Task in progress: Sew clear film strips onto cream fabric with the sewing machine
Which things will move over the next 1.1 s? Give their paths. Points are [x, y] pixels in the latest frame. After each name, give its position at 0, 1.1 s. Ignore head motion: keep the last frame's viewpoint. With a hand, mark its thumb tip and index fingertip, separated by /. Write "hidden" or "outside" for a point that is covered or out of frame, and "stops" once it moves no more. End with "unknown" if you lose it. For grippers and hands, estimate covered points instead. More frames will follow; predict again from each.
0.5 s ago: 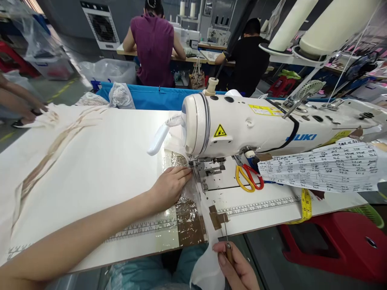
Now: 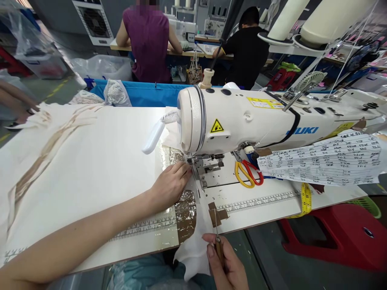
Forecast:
wooden-handled awl: [219, 243] [208, 211]
cream fabric piece: [198, 238] [192, 216]
right hand: [209, 241]/[202, 235] [204, 212]/[196, 206]

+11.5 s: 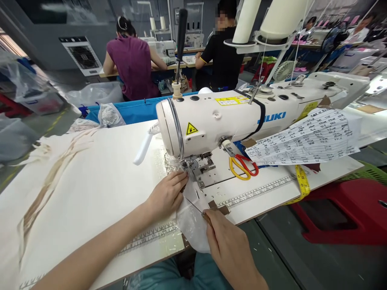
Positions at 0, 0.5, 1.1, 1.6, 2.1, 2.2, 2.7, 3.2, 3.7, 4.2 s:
wooden-handled awl: [204, 216] [202, 206] [199, 202] [195, 198] [196, 199] [195, 200] [214, 205] [216, 204] [218, 205] [199, 212]
cream fabric piece: [193, 214] [193, 211] [194, 204] [190, 195] [183, 197] [184, 196] [190, 189] [184, 179] [178, 169] [170, 160]
left hand: [184, 189]/[191, 179] [186, 188]/[189, 174] [189, 194]/[192, 179] [187, 192]/[191, 178] [176, 182]/[185, 171] [178, 182]/[185, 172] [188, 193]/[191, 179] [190, 197]/[192, 180] [190, 198]/[192, 180] [187, 190]/[188, 175]
right hand: [214, 221]/[203, 213] [211, 211]/[202, 204] [206, 208]/[198, 202] [203, 204]/[195, 200] [199, 203]/[192, 196] [200, 204]/[192, 197] [214, 208]/[208, 200] [213, 207]/[208, 201] [214, 209]/[213, 194] [196, 209]/[187, 204]

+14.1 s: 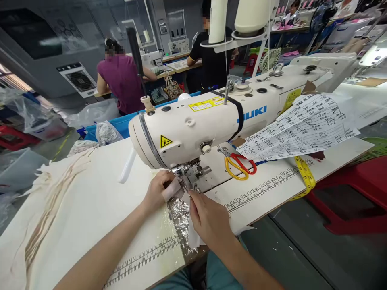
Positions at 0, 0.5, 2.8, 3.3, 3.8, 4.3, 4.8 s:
wooden-handled awl: [190, 195] [189, 195] hidden [216, 237] [205, 220] [199, 212] [195, 209]
second cream fabric piece: [191, 217] [191, 218] [206, 252] [199, 242] [192, 231] [189, 226] [185, 224]
left hand: [178, 181]/[177, 184] [178, 179]/[175, 184] [175, 195]/[183, 183] [173, 189]/[184, 183] [173, 190]/[182, 184] [175, 193]/[184, 188] [177, 192]/[182, 182]

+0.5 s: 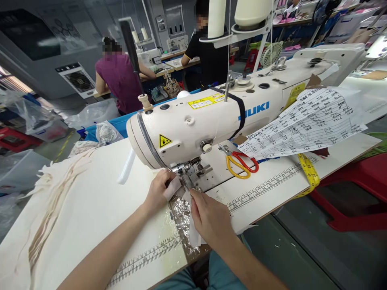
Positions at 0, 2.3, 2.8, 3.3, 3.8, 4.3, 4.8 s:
wooden-handled awl: [190, 194] hidden [218, 237] [206, 219] [201, 211] [197, 208] [180, 225]
second cream fabric piece: [192, 217] [208, 251] [201, 241] [194, 231] [190, 225] [187, 223] [180, 231]
left hand: [178, 178]/[176, 183] [176, 195]/[184, 182] [173, 188]/[185, 182] [174, 190]/[183, 183] [176, 193]/[185, 187] [178, 191]/[183, 181] [183, 188]/[182, 187]

